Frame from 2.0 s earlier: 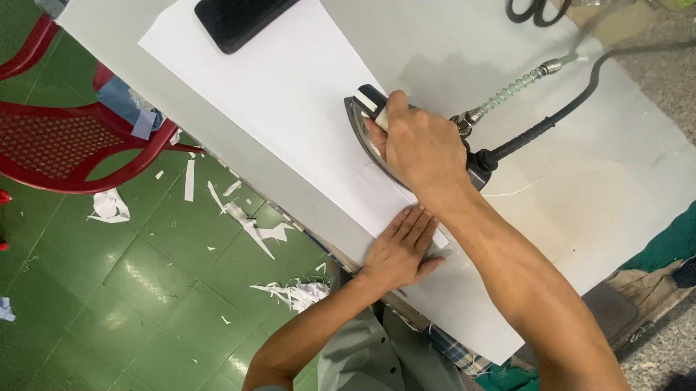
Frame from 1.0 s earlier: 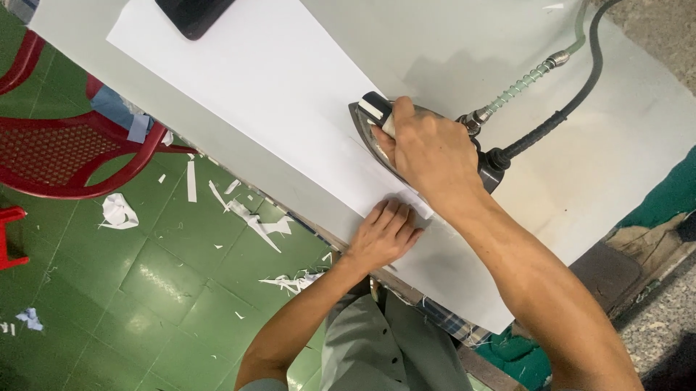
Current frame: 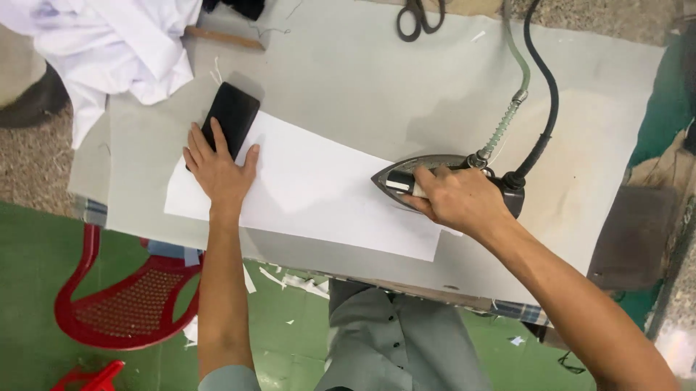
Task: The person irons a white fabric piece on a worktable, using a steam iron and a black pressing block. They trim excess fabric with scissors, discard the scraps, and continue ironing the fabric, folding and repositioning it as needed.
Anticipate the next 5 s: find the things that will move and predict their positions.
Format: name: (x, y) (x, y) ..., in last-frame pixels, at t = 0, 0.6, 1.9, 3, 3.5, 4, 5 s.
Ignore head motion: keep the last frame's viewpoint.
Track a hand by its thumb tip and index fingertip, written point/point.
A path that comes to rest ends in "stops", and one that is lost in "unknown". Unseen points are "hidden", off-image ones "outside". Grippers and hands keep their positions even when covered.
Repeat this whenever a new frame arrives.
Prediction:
steam iron: (450, 190) (469, 196) (562, 214) (410, 246) (432, 227) (446, 236) (545, 225)
black pressing block: (225, 124) (333, 166) (368, 187) (344, 200) (347, 202) (356, 202) (420, 205)
left hand: (254, 142)/(212, 120) (327, 189)/(347, 151) (364, 207)/(371, 169) (342, 221)/(363, 203) (342, 225)/(361, 205) (351, 221)/(371, 201) (413, 225)/(433, 207)
right hand: (408, 197)/(424, 179) (428, 202)/(445, 188) (570, 226)/(595, 190) (403, 220)/(426, 233) (433, 196)/(449, 217) (448, 201)/(461, 225) (552, 193)/(585, 208)

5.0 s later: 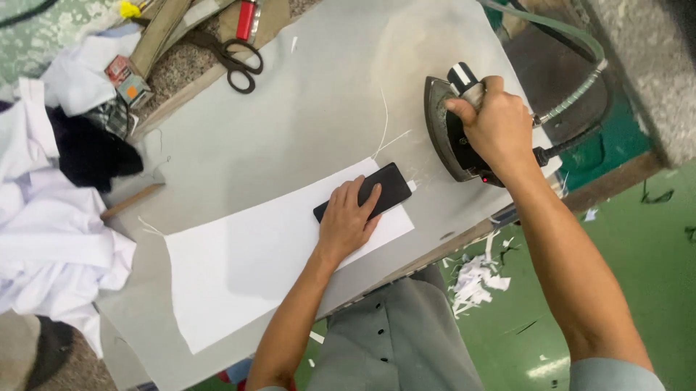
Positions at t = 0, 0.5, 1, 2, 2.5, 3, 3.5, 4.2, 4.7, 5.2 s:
steam iron: (470, 130) (466, 118) (465, 116) (318, 260) (323, 282) (379, 250) (415, 231) (472, 127) (451, 118) (451, 117)
black pressing block: (363, 197) (346, 182) (376, 165) (236, 298) (256, 300) (301, 275) (325, 259) (410, 212) stops
left hand: (379, 213)/(380, 187) (365, 193)/(366, 166) (391, 182)/(395, 152) (253, 307)/(231, 287) (259, 324)/(250, 286) (307, 299)/(301, 261) (332, 280)/(325, 243) (414, 242)/(411, 196) stops
right hand: (450, 103)/(488, 91) (487, 162)/(494, 123) (489, 161)/(497, 117) (301, 290)/(285, 259) (311, 313)/(313, 286) (366, 276)/(371, 248) (401, 253)/(405, 227) (485, 91)/(497, 67) (479, 144)/(477, 120) (470, 162)/(477, 124)

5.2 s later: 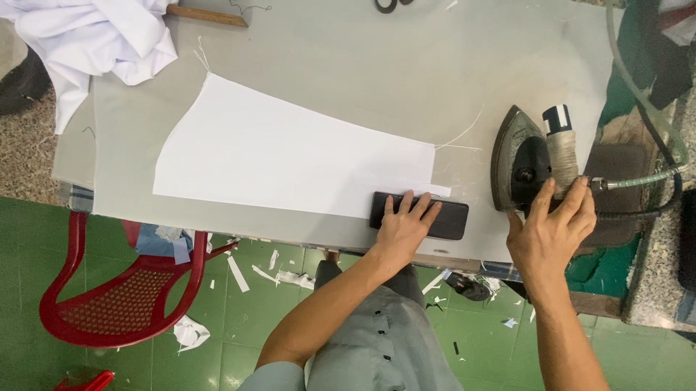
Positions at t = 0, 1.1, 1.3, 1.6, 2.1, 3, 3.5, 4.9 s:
steam iron: (533, 163) (493, 146) (378, 120) (296, 103) (286, 94) (276, 94) (242, 98) (194, 71)
black pressing block: (419, 215) (409, 226) stops
left hand: (404, 242)/(437, 203) (281, 154)/(258, 130) (256, 127)/(237, 102) (255, 114)/(240, 87) (249, 110)/(233, 81) (218, 104)/(206, 73) (194, 84)/(206, 61) (266, 169)/(232, 144)
right hand: (514, 209)/(552, 182) (486, 138)/(514, 103) (357, 122)/(368, 86) (274, 110)/(280, 86) (260, 101)/(277, 80) (328, 105)/(287, 79) (225, 125)/(222, 100) (162, 88)/(177, 69)

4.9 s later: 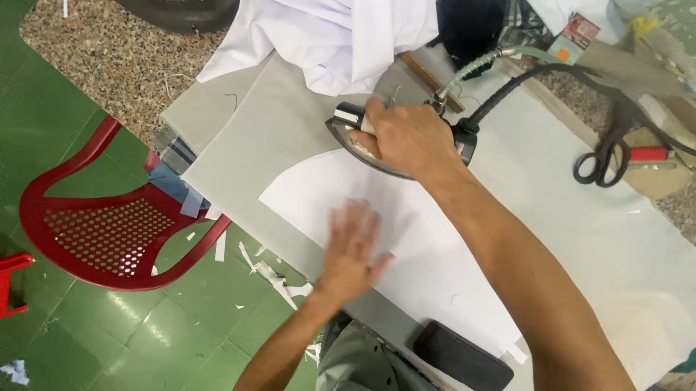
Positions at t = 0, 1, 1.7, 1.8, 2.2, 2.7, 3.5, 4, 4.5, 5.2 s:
steam iron: (400, 138) (455, 124) (454, 211) (461, 219) (475, 228) (474, 228) (528, 298) (539, 303) (554, 333) (645, 370)
black pressing block: (463, 357) (391, 203) (381, 139) (380, 141) (383, 169) (383, 169) (383, 169) (387, 148) (435, 215) (527, 319)
left hand: (392, 254)/(379, 214) (391, 228)/(401, 201) (377, 156)/(384, 137) (376, 161)/(379, 142) (540, 343)/(524, 311) (536, 334)/(529, 303) (478, 333)/(478, 308) (401, 176)/(391, 139) (411, 229)/(451, 207) (480, 313)/(540, 311)
right hand: (359, 133)/(382, 122) (404, 130)/(429, 106) (425, 206)/(444, 187) (433, 209)/(453, 200) (447, 215)/(471, 212) (440, 218)/(471, 209) (508, 292)/(528, 284) (509, 301)/(528, 284) (531, 325)/(549, 315) outside

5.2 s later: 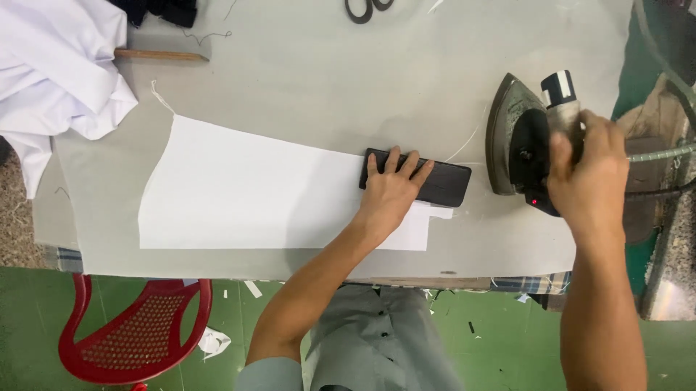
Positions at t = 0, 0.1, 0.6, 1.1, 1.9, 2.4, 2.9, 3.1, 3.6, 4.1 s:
steam iron: (531, 143) (530, 141) (527, 143) (528, 143) (421, 254) (545, 198) (541, 119) stops
black pressing block: (415, 178) (415, 179) (342, 153) (247, 157) (245, 159) (318, 134) (393, 111) stops
large black scissors: (367, 5) (367, 5) (367, 5) (367, 5) (367, 5) (367, 5) (367, 5) outside outside (290, 36)
small red and grey box: outside outside outside outside outside outside outside outside outside (184, 36)
left hand: (387, 202)/(428, 161) (387, 200)/(427, 162) (334, 172)/(356, 134) (257, 182)/(242, 142) (271, 172)/(246, 145) (336, 156)/(328, 122) (354, 160)/(336, 124) (288, 177)/(257, 149) (193, 201)/(161, 185) (144, 204)/(107, 198)
right hand: (561, 138)/(583, 115) (535, 180)/(583, 139) (513, 187)/(577, 149) (544, 200)/(581, 143) (386, 285)/(388, 249) (544, 179)/(574, 174) (472, 130)/(486, 91) (368, 25)/outside outside (296, 62)/(312, 72)

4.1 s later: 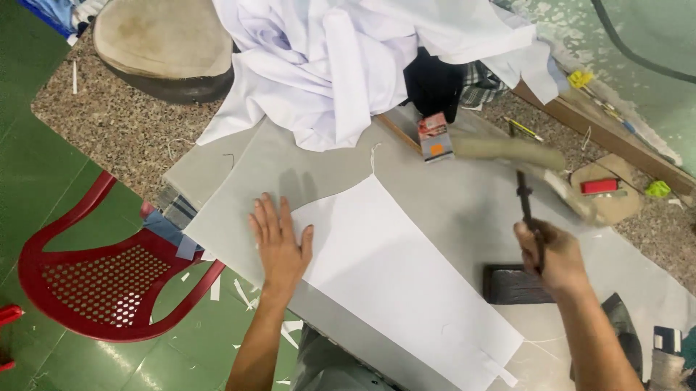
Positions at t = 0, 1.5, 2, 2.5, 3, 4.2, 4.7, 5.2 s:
white fabric sleeve piece: (389, 277) (389, 277) (389, 277) (389, 277) (341, 255) (338, 263) (335, 264) (336, 253)
large black scissors: (526, 206) (447, 205) (462, 208) (543, 277) (537, 350) outside outside (425, 390)
small red and grey box: (435, 137) (504, 112) (504, 112) (504, 112) (504, 112) hidden hidden hidden
bunch of beige pattern strips: (518, 159) (582, 112) (582, 112) (582, 112) hidden hidden hidden hidden
left hand: (310, 225)/(283, 198) (315, 243)/(297, 225) (215, 246)/(213, 235) (285, 223)/(268, 228) (212, 197)/(198, 200) (429, 350)/(446, 314) (426, 354)/(442, 316) (353, 261)/(354, 231)
right hand: (517, 224)/(519, 235) (464, 235)/(457, 218) (475, 242)/(499, 233) (513, 290)/(543, 308) (487, 357)/(500, 350) outside outside outside/(387, 385)

